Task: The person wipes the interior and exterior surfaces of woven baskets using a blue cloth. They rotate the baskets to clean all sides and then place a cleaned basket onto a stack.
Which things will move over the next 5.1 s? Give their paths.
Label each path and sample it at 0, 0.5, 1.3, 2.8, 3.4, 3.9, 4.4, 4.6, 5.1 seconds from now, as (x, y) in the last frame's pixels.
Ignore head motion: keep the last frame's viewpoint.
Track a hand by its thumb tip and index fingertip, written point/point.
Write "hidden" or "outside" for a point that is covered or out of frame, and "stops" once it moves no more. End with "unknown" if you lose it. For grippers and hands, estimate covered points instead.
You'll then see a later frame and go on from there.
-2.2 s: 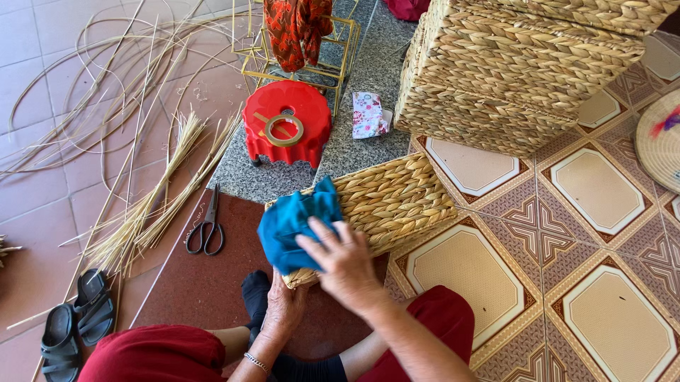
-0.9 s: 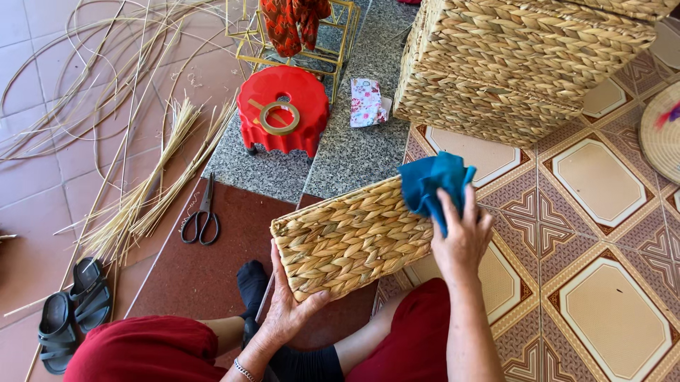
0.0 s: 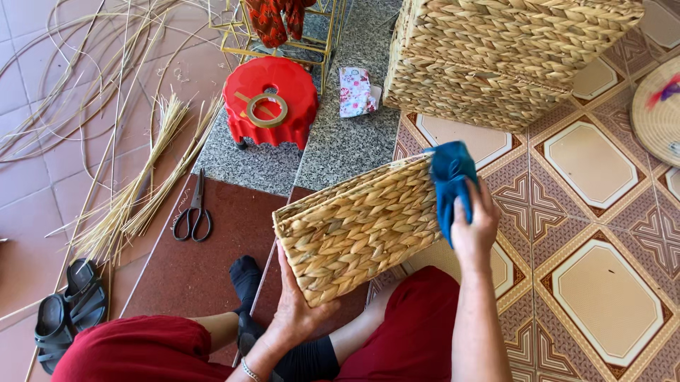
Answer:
rectangular woven basket: (361, 228) (364, 227) (337, 199) (331, 197) (343, 200) (330, 193) (338, 189) (339, 192) (329, 196)
blue cloth: (454, 186) (475, 204) (446, 219) (294, 273) (338, 251) (399, 238) (325, 243) (380, 243) (477, 249)
left hand: (335, 302)/(274, 242) (313, 294)/(271, 225) (304, 272)/(268, 237) (276, 265)/(269, 247) (311, 278)/(278, 241) (273, 248)/(244, 206) (297, 247)/(297, 207) (311, 260)/(303, 213) (427, 236)/(410, 226)
right hand: (455, 196)/(468, 177) (465, 209)/(471, 198) (439, 212)/(441, 210) (312, 298)/(288, 264) (357, 280)/(342, 243) (412, 254)/(408, 224) (340, 263)/(328, 230) (398, 267)/(389, 239) (472, 252)/(481, 237)

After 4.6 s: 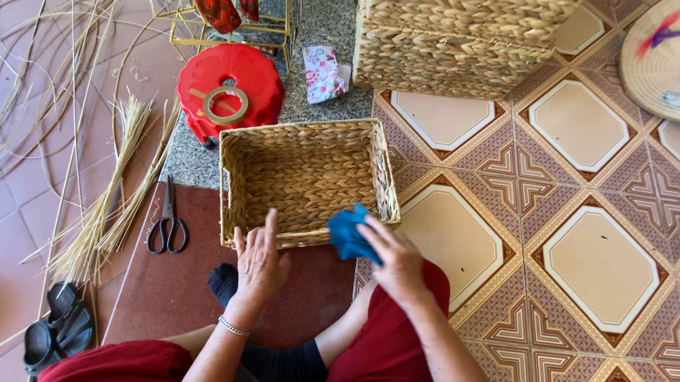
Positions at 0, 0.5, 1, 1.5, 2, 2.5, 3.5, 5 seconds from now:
rectangular woven basket: (306, 183) (296, 188) (272, 159) (287, 183) (294, 158) (295, 156) (310, 189) (295, 175)
blue cloth: (353, 233) (458, 226) (374, 177) (327, 77) (249, 202) (238, 184) (283, 132) (260, 154)
left hand: (285, 257)/(269, 211) (405, 218)/(387, 209) (200, 193)/(204, 182) (222, 180)/(242, 180) (208, 159)/(235, 189) (200, 155)/(227, 179) (253, 153)/(274, 160) (233, 146)/(250, 147)
right hand: (375, 255)/(360, 228) (451, 231)/(461, 212) (363, 229)/(396, 180) (334, 101)/(337, 65) (269, 228)/(244, 201) (254, 221)/(242, 184) (314, 148)/(298, 125) (287, 169)/(272, 140)

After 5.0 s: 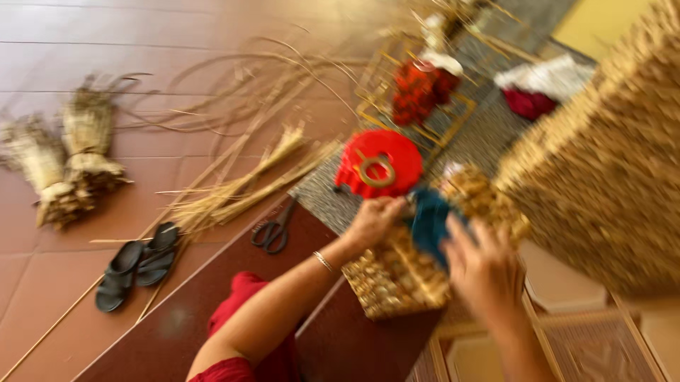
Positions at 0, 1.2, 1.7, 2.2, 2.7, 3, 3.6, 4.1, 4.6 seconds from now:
rectangular woven basket: (430, 249) (433, 271) (396, 276) (397, 288) (404, 287) (400, 291) (417, 286) (408, 292) (397, 286)
blue cloth: (433, 223) (510, 313) (479, 287) (403, 259) (360, 279) (429, 269) (350, 247) (418, 257) (490, 308)
left hand: (400, 202)/(404, 208) (348, 279)/(368, 274) (311, 277)/(328, 279) (321, 294)/(333, 290) (332, 298)/(335, 298) (331, 273)/(324, 265) (353, 303)/(338, 271) (345, 299)/(333, 271) (334, 288)/(324, 271)
right hand: (447, 246)/(451, 220) (521, 309)/(536, 296) (470, 295)/(486, 280) (410, 273)/(411, 260) (352, 305)/(366, 280) (431, 286)/(442, 270) (350, 269)/(356, 250) (411, 271)/(423, 270) (495, 306)/(516, 298)

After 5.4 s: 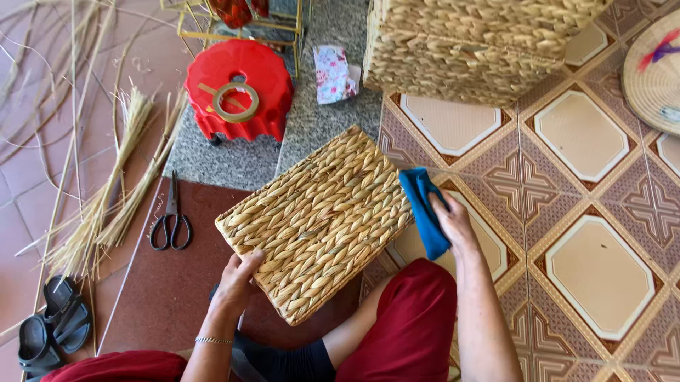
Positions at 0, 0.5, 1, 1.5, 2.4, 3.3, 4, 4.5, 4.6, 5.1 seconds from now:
rectangular woven basket: (319, 223) (325, 197) (329, 197) (324, 195) (339, 186) (333, 170) (322, 199) (320, 201) (323, 198) (335, 186)
blue cloth: (424, 209) (453, 192) (341, 163) (386, 128) (364, 133) (290, 163) (346, 141) (376, 117) (394, 114) (300, 172)
left hand: (259, 254)/(257, 244) (296, 275)/(235, 235) (306, 274)/(250, 230) (301, 275)/(250, 232) (318, 271)/(252, 233) (315, 261)/(262, 223) (296, 273)/(251, 230) (303, 273)/(251, 230) stops
right hand: (431, 196)/(433, 188) (476, 179)/(477, 164) (338, 187)/(340, 167) (378, 134)/(384, 112) (354, 169)/(363, 139) (309, 198)/(287, 180) (345, 179)/(338, 163) (379, 146)/(371, 127) (391, 144)/(389, 121) (333, 187)/(314, 179)

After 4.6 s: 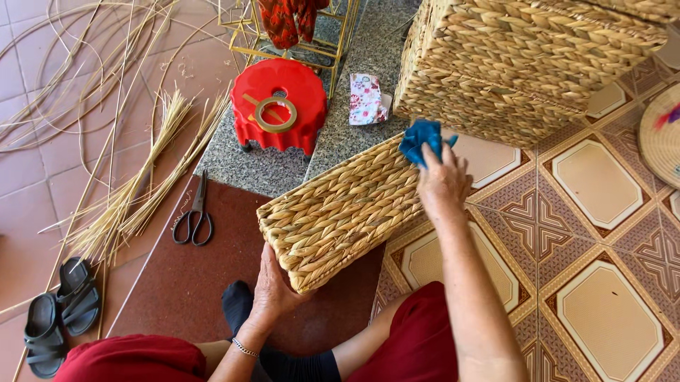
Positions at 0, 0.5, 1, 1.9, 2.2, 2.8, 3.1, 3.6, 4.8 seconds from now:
rectangular woven basket: (345, 210) (358, 201) (363, 197) (367, 189) (364, 204) (351, 207) (344, 205) (343, 204) (349, 200)
blue cloth: (423, 141) (333, 181) (308, 207) (280, 228) (428, 142) (461, 209) (433, 203) (373, 235) (262, 217)
left hand: (318, 281)/(271, 235) (319, 282)/(273, 232) (320, 273)/(283, 232) (320, 274)/(286, 228) (316, 284)/(276, 226) (315, 284)/(278, 235) (316, 290)/(285, 248) stops
right hand: (416, 168)/(417, 147) (361, 200)/(345, 190) (327, 234)/(316, 215) (315, 249)/(297, 235) (428, 172)/(427, 153) (468, 197)/(466, 194) (422, 226)/(426, 213) (388, 254)/(377, 236) (276, 236)/(262, 216)

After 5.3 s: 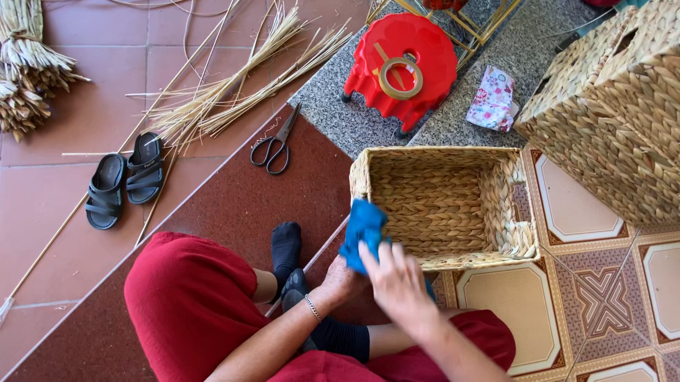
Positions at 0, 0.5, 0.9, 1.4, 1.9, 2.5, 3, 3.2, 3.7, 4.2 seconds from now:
rectangular woven basket: (444, 207) (448, 218) (426, 216) (413, 236) (414, 230) (418, 231) (527, 257) (564, 279) (608, 290) (562, 285)
blue cloth: (363, 233) (447, 263) (560, 251) (496, 206) (496, 279) (492, 247) (660, 364) outside outside (623, 220)
left hand: (375, 275)/(371, 244) (370, 230)/(356, 204) (356, 236)/(348, 193) (338, 235)/(340, 185) (346, 232)/(344, 183) (344, 231)/(343, 185) (402, 232)/(399, 202) (444, 237)/(440, 212) (564, 323)/(557, 311) (525, 263)/(508, 270)
right hand: (379, 264)/(363, 241) (462, 294)/(444, 267) (558, 258)/(569, 248) (489, 222)/(510, 199) (488, 296)/(517, 270) (495, 247)/(511, 233) (657, 377)/outside outside outside (591, 251)/(609, 225)

